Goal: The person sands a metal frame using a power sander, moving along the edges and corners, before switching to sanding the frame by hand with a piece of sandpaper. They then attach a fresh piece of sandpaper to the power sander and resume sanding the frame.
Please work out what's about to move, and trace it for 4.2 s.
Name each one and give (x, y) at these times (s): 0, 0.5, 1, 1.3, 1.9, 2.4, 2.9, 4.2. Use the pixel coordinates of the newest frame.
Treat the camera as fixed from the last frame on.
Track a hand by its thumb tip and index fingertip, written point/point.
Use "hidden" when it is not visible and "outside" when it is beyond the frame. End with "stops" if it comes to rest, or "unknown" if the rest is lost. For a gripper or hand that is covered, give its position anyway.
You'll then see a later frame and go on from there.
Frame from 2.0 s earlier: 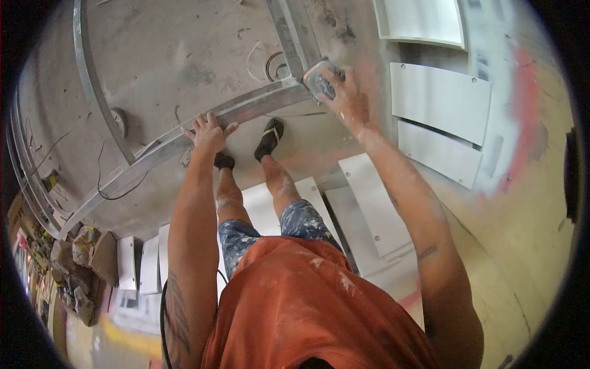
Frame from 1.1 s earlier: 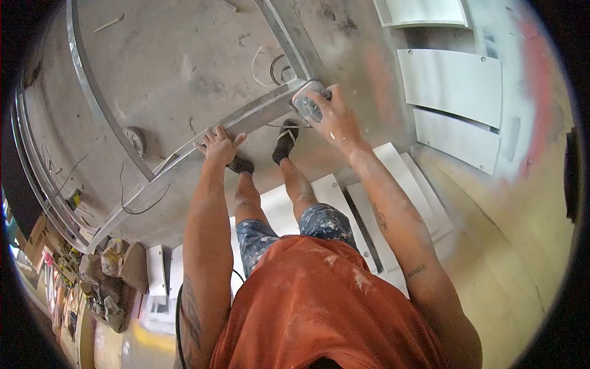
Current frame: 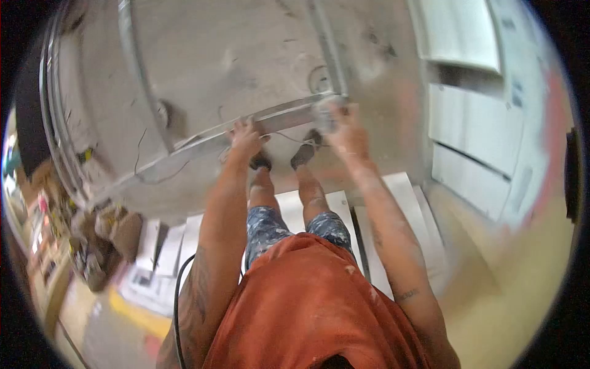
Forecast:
grey power sander: (328, 113) (266, 125) (149, 169) (135, 174) (262, 139) (352, 75) outside (324, 6)
left hand: (266, 136)/(252, 118) (216, 161)/(206, 139) (166, 188)/(150, 177) (199, 212)/(192, 203) (175, 158)/(166, 152) (260, 122)/(238, 118) stops
right hand: (328, 125)/(328, 103) (269, 134)/(273, 102) (155, 177)/(139, 159) (139, 184)/(129, 167) (264, 153)/(264, 126) (348, 86)/(366, 57) outside (317, 15)/outside

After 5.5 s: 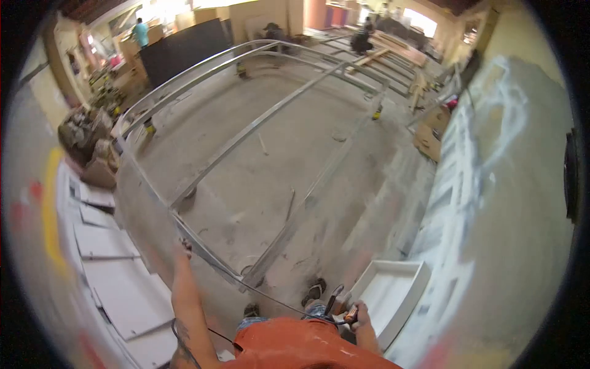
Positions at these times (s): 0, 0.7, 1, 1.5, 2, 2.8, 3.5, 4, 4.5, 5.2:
grey power sander: (343, 308) (380, 253) (390, 240) (402, 205) (414, 163) (422, 128) (425, 108) (422, 108) (421, 105) (400, 77)
black power cord: (249, 288) (268, 250) (273, 233) (274, 187) (311, 138) (353, 98) (360, 80) (362, 85) (365, 101) (389, 111)
left hand: (177, 230)/(180, 235) (206, 195)/(209, 197) (214, 177)/(219, 180) (232, 131)/(235, 131) (283, 85)/(285, 86) (344, 59)/(345, 60) (353, 48)/(355, 49) (355, 53)/(356, 53) (359, 72)/(359, 73) (385, 85)/(383, 88)
right hand: (358, 297)/(356, 298) (390, 244)/(391, 246) (399, 229)/(400, 232) (411, 199)/(410, 204) (419, 158)/(418, 161) (426, 135)/(424, 137) (429, 107)/(430, 109) (426, 108)/(425, 110) (424, 105)/(423, 106) (397, 76)/(401, 77)

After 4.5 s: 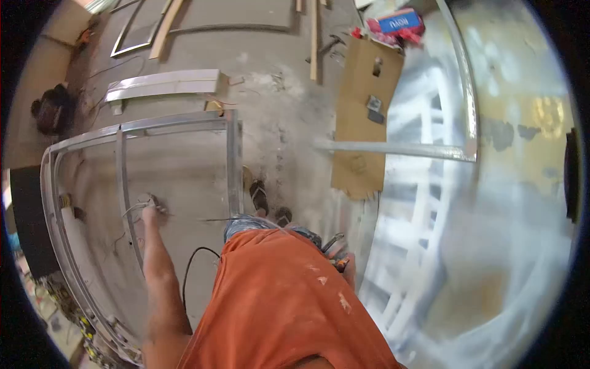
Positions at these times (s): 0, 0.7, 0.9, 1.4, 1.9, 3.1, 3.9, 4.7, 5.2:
grey power sander: (337, 252) (251, 132) (228, 116) (227, 111) (228, 116) (226, 121) (224, 121) (225, 119) (223, 124)
black power cord: (212, 220) (250, 188) (240, 166) (235, 161) (237, 164) (237, 158) stops
left hand: (154, 199)/(157, 199) (225, 176)/(224, 178) stops
right hand: (345, 249)/(343, 252) (239, 137)/(256, 115) (220, 120)/(234, 101) (225, 111)/(230, 92) (224, 117)/(229, 98) (234, 120)/(219, 114) (231, 121)/(216, 114) (231, 120)/(217, 111) (232, 123)/(216, 116)

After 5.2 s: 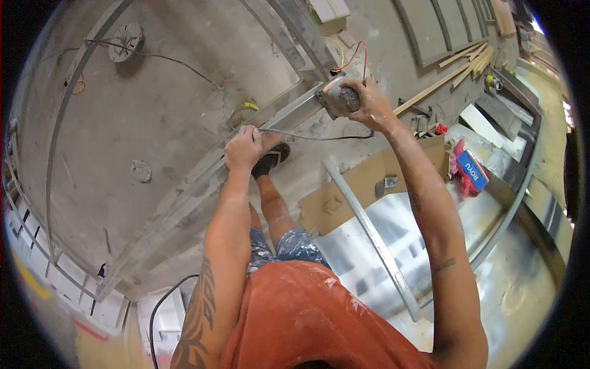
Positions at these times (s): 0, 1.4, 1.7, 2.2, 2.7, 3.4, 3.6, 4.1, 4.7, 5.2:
right hand: (348, 112)/(345, 81) (350, 120)/(346, 90) (350, 118)/(346, 87) (353, 113)/(354, 82) (351, 116)/(349, 84) (339, 116)/(339, 85) (336, 120)/(339, 86) (340, 118)/(341, 84) (340, 116)/(343, 82) (351, 110)/(351, 77)

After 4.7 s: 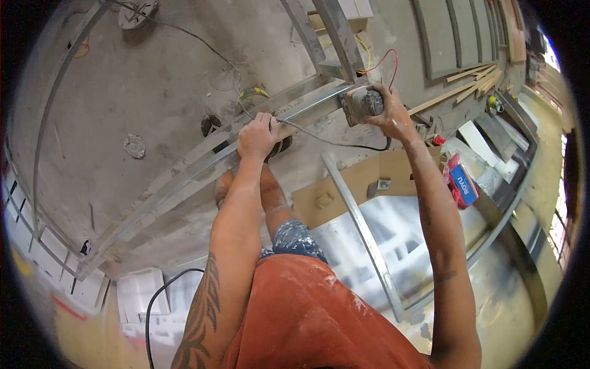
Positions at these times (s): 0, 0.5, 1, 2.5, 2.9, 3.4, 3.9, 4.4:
grey power sander: (362, 104) (370, 101) (370, 104) (359, 106) (366, 100) (365, 102) (365, 102) (376, 95)
right hand: (364, 117)/(372, 85) (374, 114)/(379, 82) (373, 116)/(380, 85) (365, 122)/(370, 91) (374, 115)/(380, 85) (373, 118)/(379, 89) (371, 118)/(378, 89) (374, 109)/(386, 82)

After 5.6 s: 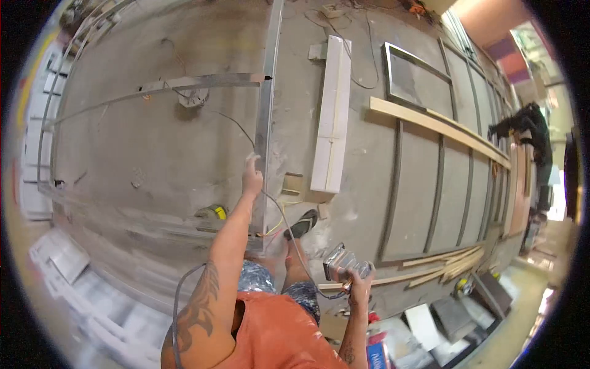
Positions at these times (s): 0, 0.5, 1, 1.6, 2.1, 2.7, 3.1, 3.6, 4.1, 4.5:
grey power sander: (346, 265) (373, 184) (279, 56) (243, 61) (245, 67) (247, 67) (253, 74) (244, 76) (249, 69) (246, 72)
black power cord: (277, 205) (274, 189) (241, 166) (235, 155) (240, 154) stops
left hand: (256, 167)/(257, 154) (260, 134)/(252, 134) (257, 120)/(255, 127) (256, 121)/(254, 130) stops
right hand: (351, 267)/(365, 260) (376, 185)/(392, 171) (277, 58)/(286, 43) (246, 63)/(237, 48) (248, 71)/(235, 58) (250, 70)/(237, 59) (258, 77)/(242, 67) (247, 76)/(233, 66) stops

